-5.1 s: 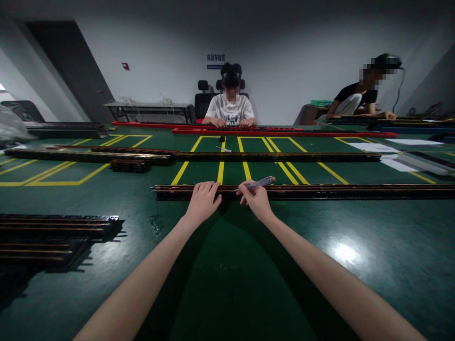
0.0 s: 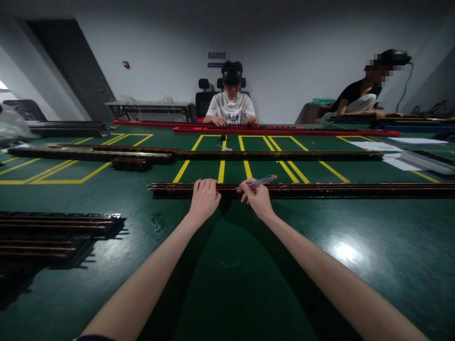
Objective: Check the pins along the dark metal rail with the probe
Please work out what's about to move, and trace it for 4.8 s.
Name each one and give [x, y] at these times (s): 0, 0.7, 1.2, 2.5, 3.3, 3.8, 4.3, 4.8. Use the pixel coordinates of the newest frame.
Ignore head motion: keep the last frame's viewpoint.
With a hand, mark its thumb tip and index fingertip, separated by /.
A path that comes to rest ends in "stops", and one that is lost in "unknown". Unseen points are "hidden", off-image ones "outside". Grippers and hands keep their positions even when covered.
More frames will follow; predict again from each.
long dark metal rail with copper strips: [307, 190] [301, 190] [301, 191] [299, 191] [295, 191] stops

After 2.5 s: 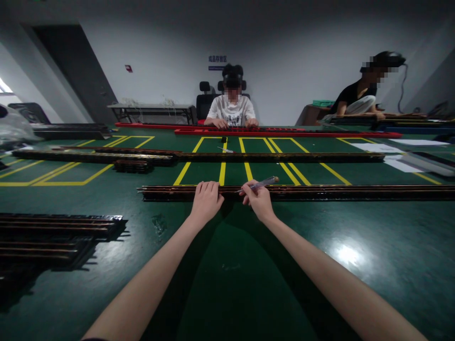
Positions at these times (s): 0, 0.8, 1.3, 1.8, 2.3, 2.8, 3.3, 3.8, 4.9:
left hand: [220, 193]/[220, 186] [214, 193]/[222, 185] [217, 193]/[222, 186] [226, 193]/[224, 186] [226, 193]/[226, 186] [223, 192]/[227, 185] stops

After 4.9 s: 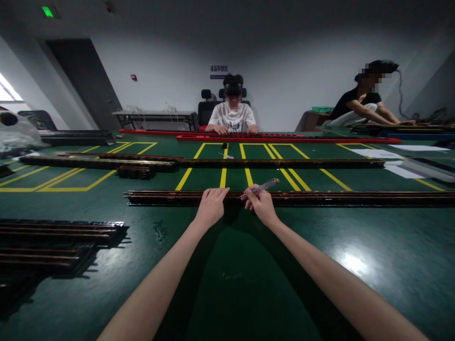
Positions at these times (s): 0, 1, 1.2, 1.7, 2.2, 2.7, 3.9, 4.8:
left hand: [219, 199]/[229, 189] [228, 199]/[229, 191] [228, 199]/[228, 192] [227, 199]/[228, 191] [227, 199]/[230, 191] [223, 198]/[229, 191] [230, 200]/[229, 190] [228, 199]/[227, 192]

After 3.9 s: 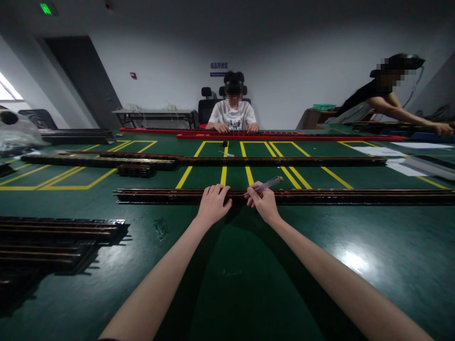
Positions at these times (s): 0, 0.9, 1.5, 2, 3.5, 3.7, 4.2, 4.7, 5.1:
long dark metal rail with copper strips: [284, 196] [284, 196] [283, 196] [281, 196] [264, 195] [266, 194] [269, 195] stops

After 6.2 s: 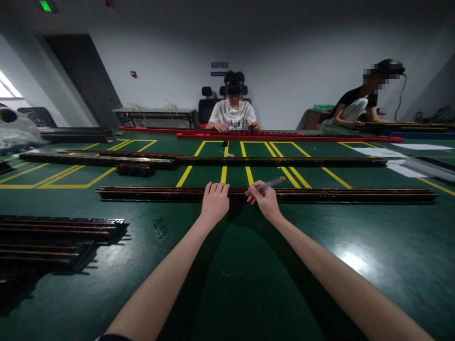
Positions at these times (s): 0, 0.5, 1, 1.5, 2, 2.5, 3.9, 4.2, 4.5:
long dark metal rail with copper strips: [267, 195] [266, 195] [265, 195] [263, 195] [263, 195] [264, 196] [259, 195] [257, 195] [252, 195]

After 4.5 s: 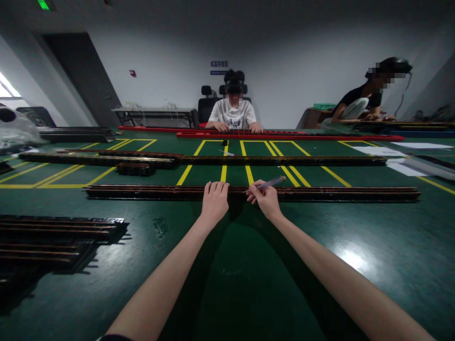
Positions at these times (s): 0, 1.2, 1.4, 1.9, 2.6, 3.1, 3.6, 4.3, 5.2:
long dark metal rail with copper strips: [252, 194] [252, 193] [252, 193] [250, 193] [248, 193] [242, 194] [238, 193] stops
left hand: [222, 194]/[229, 185] [225, 194]/[230, 185] [225, 194]/[230, 185] [233, 195]/[230, 185] [234, 193]/[231, 185] [229, 193]/[233, 184] [224, 194]/[233, 185] [236, 194]/[234, 186] [236, 194]/[234, 186]
right hand: [249, 185]/[250, 190] [255, 182]/[256, 189] [254, 183]/[255, 190] [254, 183]/[255, 189] [254, 182]/[256, 189] [252, 183]/[254, 190] [254, 183]/[255, 189] [253, 183]/[254, 190] [257, 181]/[258, 189]

